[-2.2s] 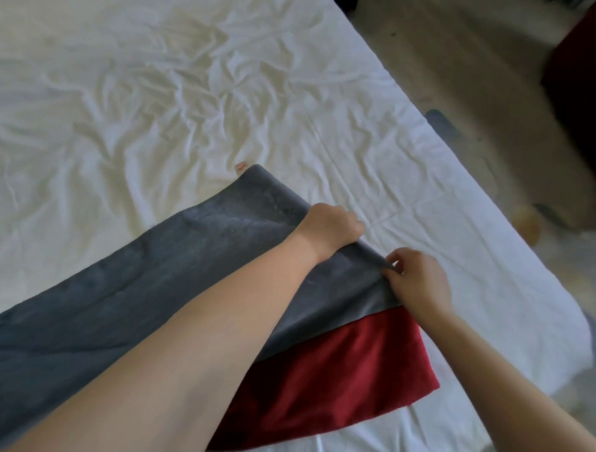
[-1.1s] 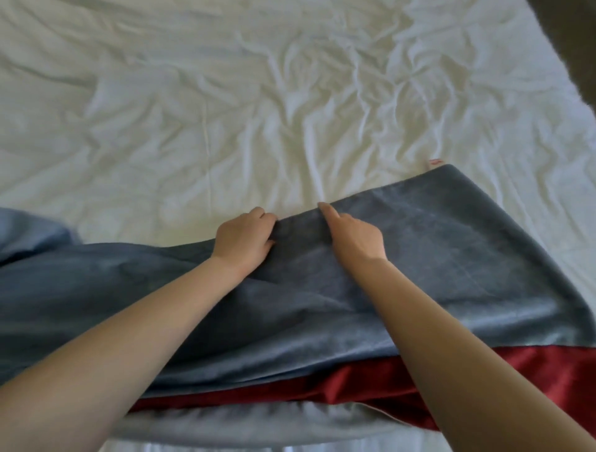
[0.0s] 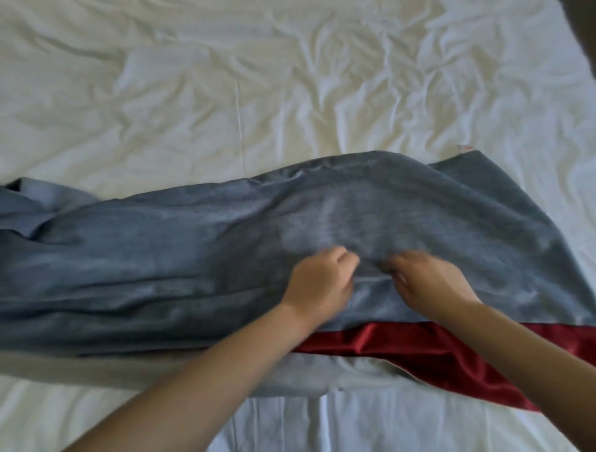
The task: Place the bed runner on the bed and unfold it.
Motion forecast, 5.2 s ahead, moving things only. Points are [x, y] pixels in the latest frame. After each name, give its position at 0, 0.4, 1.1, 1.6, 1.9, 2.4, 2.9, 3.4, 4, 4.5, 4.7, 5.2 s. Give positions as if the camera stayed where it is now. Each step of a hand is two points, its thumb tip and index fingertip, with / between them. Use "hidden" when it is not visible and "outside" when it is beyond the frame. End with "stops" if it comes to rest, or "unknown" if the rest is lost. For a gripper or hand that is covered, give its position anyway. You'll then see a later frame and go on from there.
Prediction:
gray and red bed runner: [261, 256] [311, 270] [378, 308] [406, 306] [388, 318] [438, 331] [483, 296] [542, 256] [584, 255] [543, 280] [515, 283] [494, 275]
left hand: [347, 270]/[348, 265] [417, 391]/[414, 388] outside outside outside outside [573, 239]/[575, 230] outside outside [544, 194]/[536, 180] [510, 189]/[505, 183] [486, 178]/[488, 177]
right hand: [393, 271]/[380, 263] [447, 363]/[440, 350] [554, 436]/[554, 448] outside outside/[513, 449] outside outside outside outside outside [588, 211]/[569, 198] [577, 178]/[555, 172]

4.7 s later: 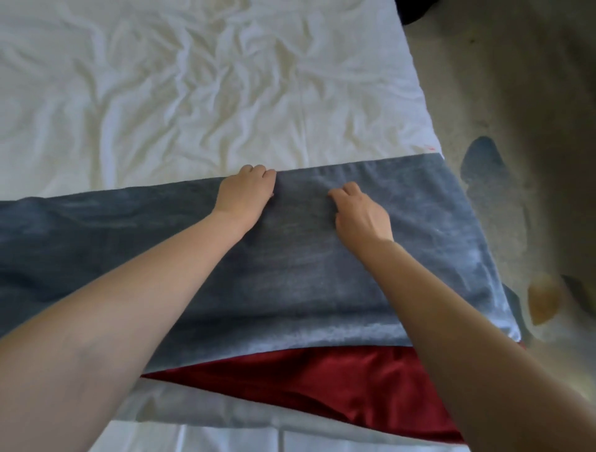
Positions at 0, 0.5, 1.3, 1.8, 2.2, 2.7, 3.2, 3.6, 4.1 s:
gray and red bed runner: [265, 289] [254, 279] [328, 251] [300, 265] [214, 243] [199, 276] [211, 298] [234, 307] [242, 322]
left hand: [267, 187]/[265, 181] [254, 177]/[263, 175] [351, 138]/[363, 143] [325, 175]/[322, 172] [319, 225]/[308, 211] [288, 343]/[278, 335] [255, 368]/[260, 355] [259, 388]/[259, 384] outside
right hand: [347, 212]/[335, 198] [350, 178]/[335, 171] [456, 135]/[442, 139] [383, 165]/[369, 152] [341, 224]/[340, 194] [331, 350]/[339, 329] [342, 385]/[334, 371] [359, 399]/[345, 384] outside

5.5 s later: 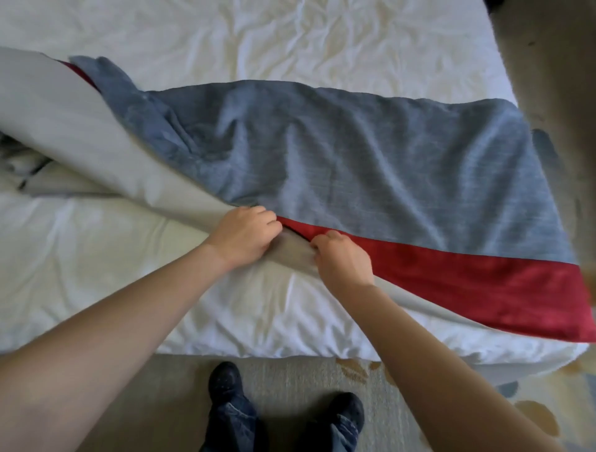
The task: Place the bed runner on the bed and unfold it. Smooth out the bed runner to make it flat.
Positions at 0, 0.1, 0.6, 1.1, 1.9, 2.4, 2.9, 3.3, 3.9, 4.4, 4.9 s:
gray and red bed runner: [298, 172] [285, 174] [236, 173] [228, 185] [186, 176] [101, 187] [124, 170] [186, 118] [219, 118] [206, 157] [108, 72]
left hand: [266, 237]/[263, 238] [259, 228]/[266, 222] [241, 230]/[242, 234] [184, 274]/[187, 266] [95, 193]/[96, 198] [24, 157]/[28, 147] outside [150, 56]/[141, 21] [150, 77]/[125, 45] [98, 127]/[104, 126] outside
right hand: [318, 250]/[315, 244] [316, 250]/[316, 241] [311, 255]/[307, 253] [254, 295]/[251, 287] [153, 205]/[157, 206] [65, 148]/[46, 135] [38, 106]/[27, 103] [197, 56]/[184, 33] [202, 23]/[195, 8] [177, 98]/[163, 88] [61, 12]/[60, 12]

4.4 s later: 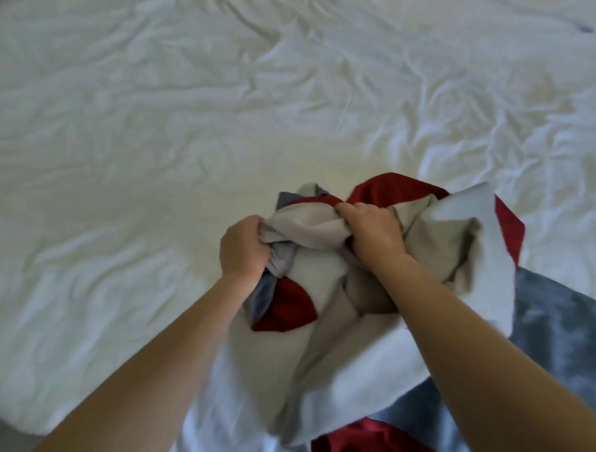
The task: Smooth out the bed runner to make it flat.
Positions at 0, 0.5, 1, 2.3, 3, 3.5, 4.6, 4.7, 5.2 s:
gray and red bed runner: [372, 322] [299, 194] [282, 211] [314, 252] [244, 246] [169, 262] [191, 219] [198, 221] [213, 233]
left hand: [259, 235]/[263, 233] [166, 65]/[165, 55] [225, 172]/[248, 164] [135, 241]/[164, 233] [133, 253]/[151, 258] [0, 273]/[35, 285] [140, 117]/[162, 112] [143, 142]/[169, 128] [181, 189]/[199, 174]
right hand: [353, 229]/[338, 207] [271, 111]/[267, 105] [282, 191]/[292, 161] [330, 239]/[328, 234] [179, 298]/[177, 277] [45, 334]/[39, 327] [203, 156]/[202, 143] [204, 172]/[205, 156] [263, 240]/[280, 208]

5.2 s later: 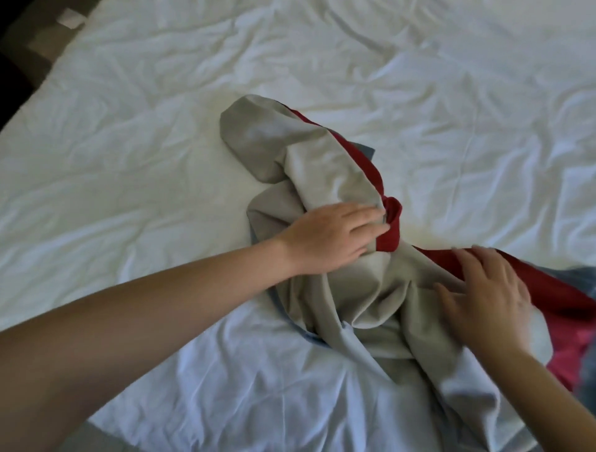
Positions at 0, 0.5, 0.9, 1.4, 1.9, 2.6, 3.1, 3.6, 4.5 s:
gray and red bed runner: [391, 284] [430, 306] [451, 307] [385, 346] [401, 349] [331, 329] [326, 317] [238, 255] [140, 231]
left hand: [363, 241]/[379, 223] [402, 251]/[407, 255] [401, 265]/[394, 268] [273, 362]/[274, 350] [331, 228]/[363, 237] [146, 275]/[146, 278] [261, 182]/[287, 187] [165, 145]/[152, 161] [111, 169]/[120, 129]
right hand: [441, 290]/[458, 256] [470, 285]/[457, 278] [468, 337]/[467, 321] [321, 382]/[319, 371] [323, 262]/[355, 268] [225, 303]/[212, 267] [231, 245]/[274, 216] [188, 207]/[184, 202] [135, 197]/[164, 159]

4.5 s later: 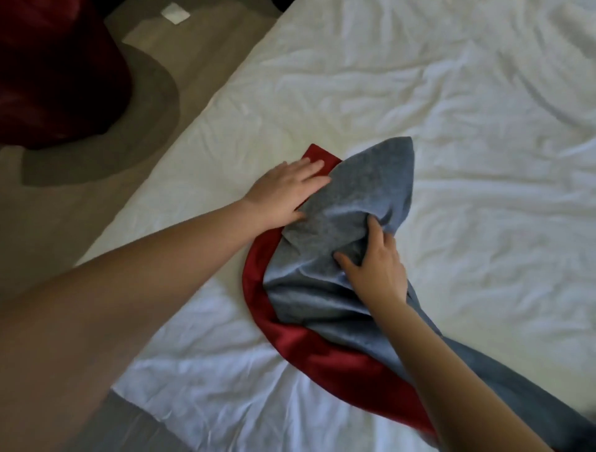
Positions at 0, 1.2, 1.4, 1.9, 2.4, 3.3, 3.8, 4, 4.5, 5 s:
gray and red bed runner: [335, 289] [240, 252] [273, 247] [290, 250] [292, 265] [346, 326] [348, 369] [358, 373] [393, 382] [471, 427]
left hand: [305, 215]/[325, 175] [128, 230]/[136, 203] [203, 283]/[212, 255] [191, 281]/[219, 265] [202, 293]/[224, 283] [284, 376]/[294, 384] [224, 405]/[235, 403] [255, 419]/[258, 423] [237, 412]/[254, 413] outside
right hand: [338, 253]/[372, 216] [243, 210]/[231, 191] [252, 308]/[257, 283] [279, 312]/[265, 286] [258, 329]/[245, 319] [374, 413]/[370, 407] outside outside outside outside

